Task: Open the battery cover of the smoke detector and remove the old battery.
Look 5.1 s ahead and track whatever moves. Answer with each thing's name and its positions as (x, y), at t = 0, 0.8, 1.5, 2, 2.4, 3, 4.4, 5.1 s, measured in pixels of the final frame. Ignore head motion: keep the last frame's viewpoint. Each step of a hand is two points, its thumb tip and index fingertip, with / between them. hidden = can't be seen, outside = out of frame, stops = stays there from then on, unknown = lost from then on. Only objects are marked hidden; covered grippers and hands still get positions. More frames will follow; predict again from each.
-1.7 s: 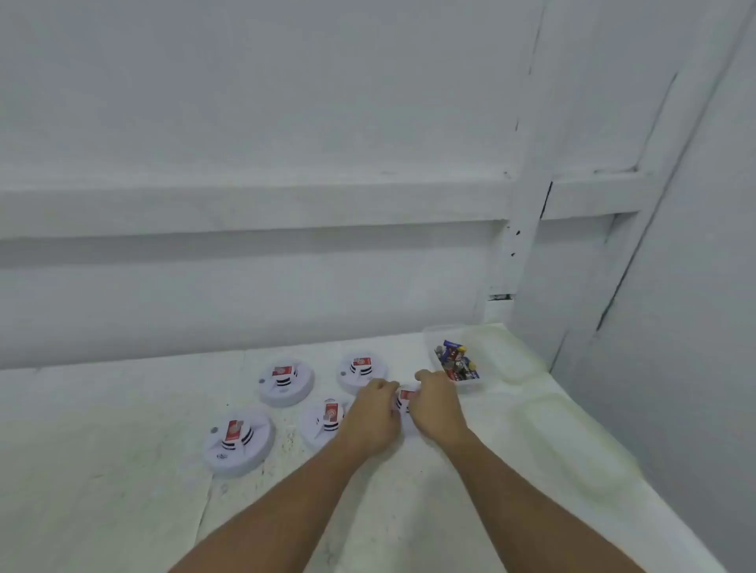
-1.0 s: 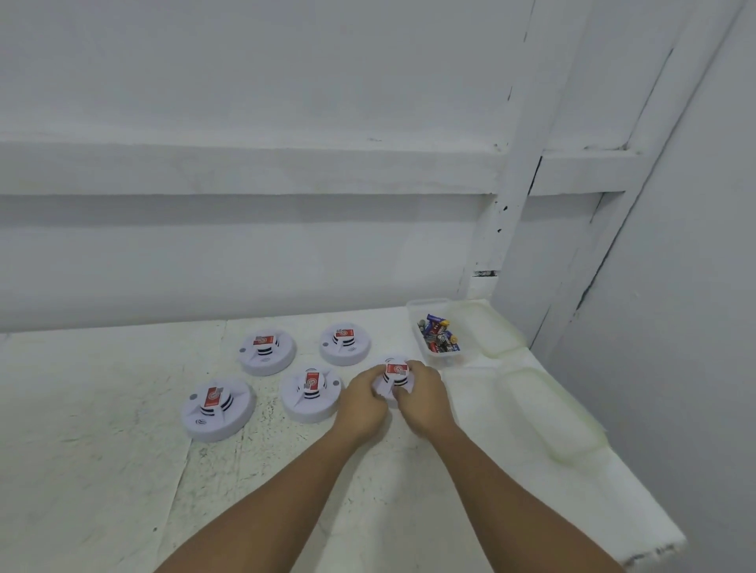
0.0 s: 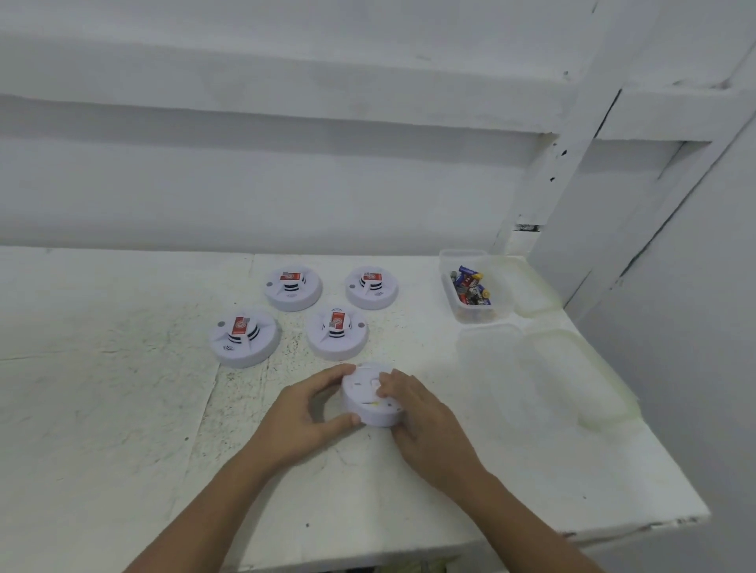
white round smoke detector: (374, 395) (358, 401) (358, 403) (365, 399) stops
white plastic battery cover plate: (374, 385) (350, 390) (345, 389) (386, 356) (386, 365) (397, 377) stops
left hand: (366, 422)/(357, 369) (383, 441)/(365, 369) (384, 440)/(363, 370) (381, 441)/(361, 369) (382, 437)/(362, 355) (387, 440)/(366, 360) (395, 431)/(366, 360) (390, 426)/(365, 360)
right hand: (398, 416)/(378, 388) (374, 398)/(364, 384) (371, 411)/(363, 390) (409, 357)/(409, 336) (412, 355)/(406, 350) (388, 378)/(386, 375) stops

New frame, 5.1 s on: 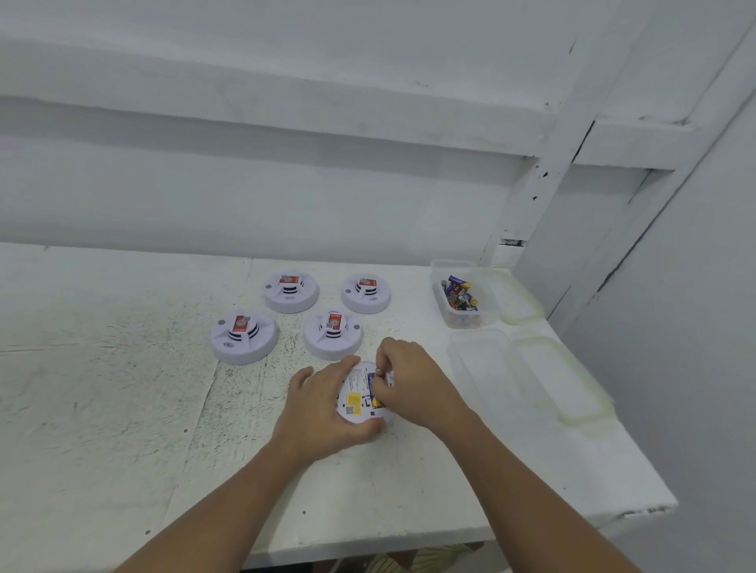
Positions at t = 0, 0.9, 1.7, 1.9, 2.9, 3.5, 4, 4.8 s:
blue and orange battery: (373, 390) (374, 390) (374, 391) (374, 390) (374, 395) (379, 381) (486, 376) (472, 397)
right hand: (379, 373)/(384, 367) (466, 360)/(469, 359) (403, 356)/(394, 358) (375, 390)/(378, 397) (382, 398)/(380, 393) (386, 380)/(377, 372) (491, 376)/(483, 366) (482, 370)/(484, 374)

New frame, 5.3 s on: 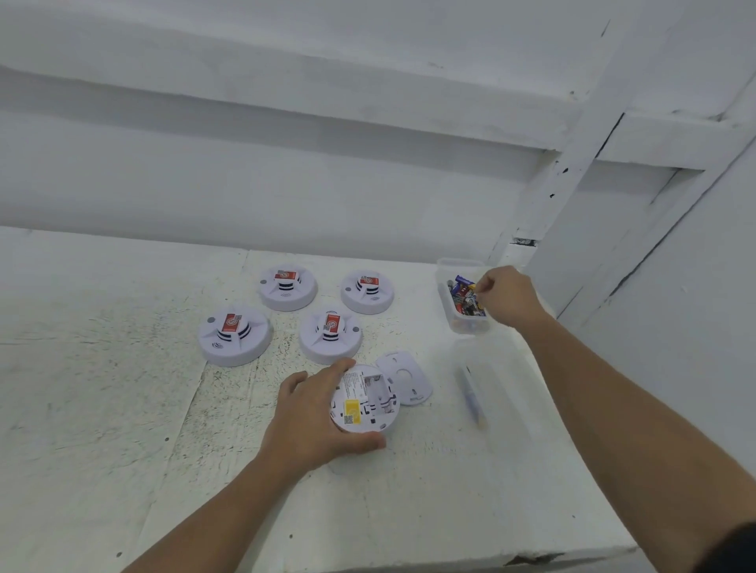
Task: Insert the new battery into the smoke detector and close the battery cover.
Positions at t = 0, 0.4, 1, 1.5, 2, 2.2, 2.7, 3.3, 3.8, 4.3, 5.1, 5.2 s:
black and silver battery: hidden hidden (468, 289) (386, 367) (373, 388) stops
right hand: (488, 295)/(478, 296) (464, 291)/(464, 300) (478, 289)/(472, 285) (401, 374)/(392, 367) (379, 398)/(371, 394) (380, 404)/(373, 396) (380, 404)/(376, 395) (380, 405)/(373, 395) (377, 385)/(381, 401) (465, 283)/(451, 289) (459, 303)/(452, 286) (466, 294)/(467, 277)

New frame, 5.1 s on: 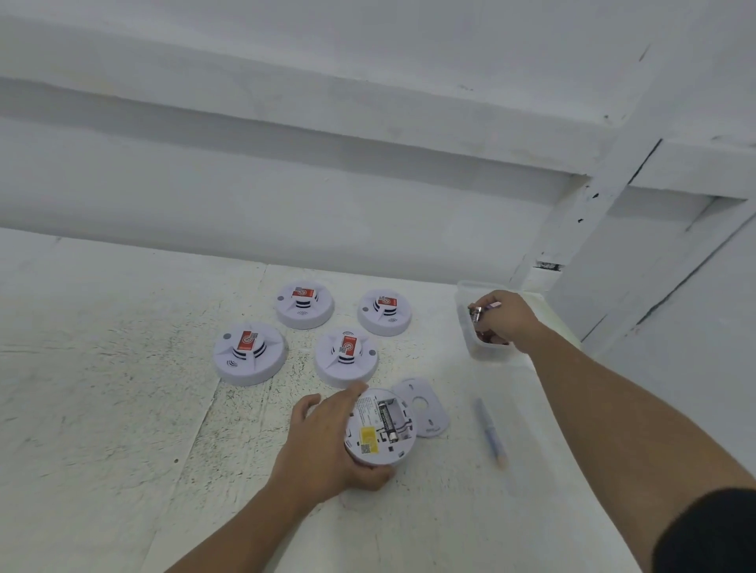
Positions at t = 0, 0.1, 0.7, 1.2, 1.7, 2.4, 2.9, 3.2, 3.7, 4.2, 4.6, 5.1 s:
white plastic battery cover plate: (421, 406) (421, 406) (421, 406) (421, 406) (421, 406) (421, 406) (419, 406) (418, 406) (417, 405) (442, 449) (460, 472) (423, 403)
black and silver battery: (480, 311) (488, 312) (416, 383) (399, 405) (396, 414) (397, 418) stops
right hand: (480, 330)/(474, 311) (488, 321)/(490, 303) (410, 382)/(416, 368) (388, 407)/(396, 393) (386, 412)/(392, 403) (391, 404)/(393, 396) (387, 406)/(392, 407) (389, 404)/(389, 405) (433, 403)/(424, 399) (425, 471)/(442, 468) (448, 471)/(451, 474) (422, 401)/(422, 401)

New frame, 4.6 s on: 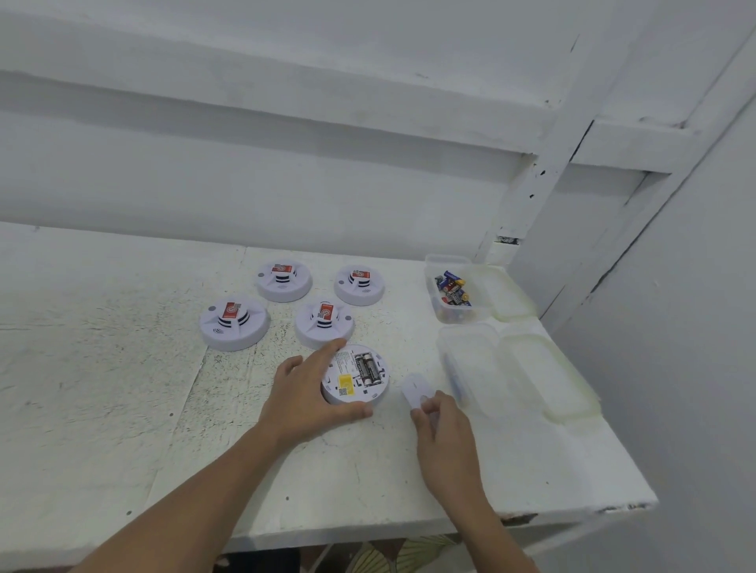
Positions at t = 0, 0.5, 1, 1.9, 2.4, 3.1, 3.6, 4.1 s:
white plastic battery cover plate: (421, 395) (386, 338) (348, 372) (345, 376) (345, 370) (348, 371) (357, 365) hidden
left hand: (371, 407)/(340, 337) (373, 409)/(340, 336) (363, 420)/(347, 353) (367, 423)/(347, 350) (358, 417)/(343, 352) (362, 418)/(344, 357) (362, 399)/(347, 352) (333, 362)/(344, 343)
right hand: (415, 407)/(418, 409) (390, 347)/(390, 348) (365, 378)/(354, 361) (360, 381)/(335, 366) (358, 385)/(335, 365) (358, 380)/(337, 359) (370, 399)/(358, 350) (381, 359)/(382, 352)

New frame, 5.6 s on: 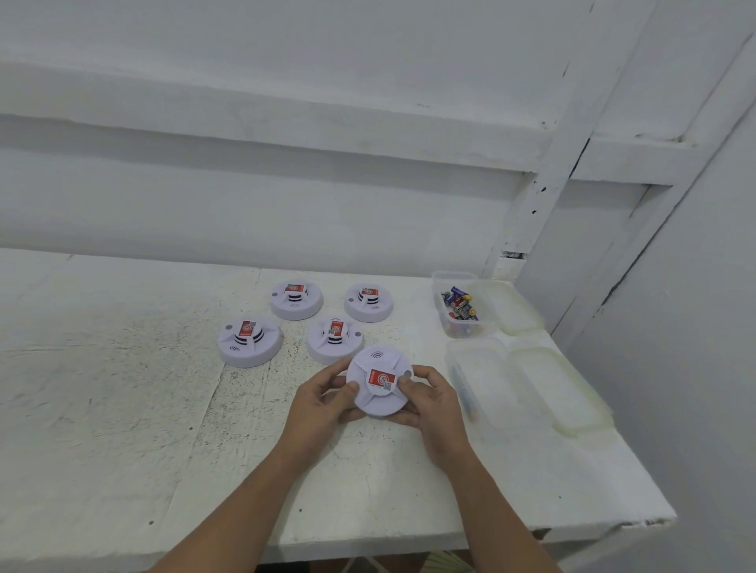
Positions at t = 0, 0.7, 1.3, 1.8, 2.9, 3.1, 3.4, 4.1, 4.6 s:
white round smoke detector: (379, 380) (382, 382) (382, 384) (381, 385) (380, 385) (380, 386) (380, 384) (403, 347) (407, 338)
left hand: (357, 385)/(360, 360) (358, 388)/(362, 364) (362, 392)/(363, 367) (364, 394)/(363, 370) (364, 394)/(363, 371) (364, 393)/(363, 372) (369, 397)/(352, 367) (384, 369)/(388, 339) (393, 343)/(393, 333)
right hand: (401, 376)/(397, 371) (401, 379)/(398, 377) (400, 380)/(397, 380) (400, 382)/(398, 383) (399, 384)/(398, 383) (400, 383)/(398, 383) (401, 383)/(399, 375) (417, 381)/(429, 343) (406, 366)/(430, 336)

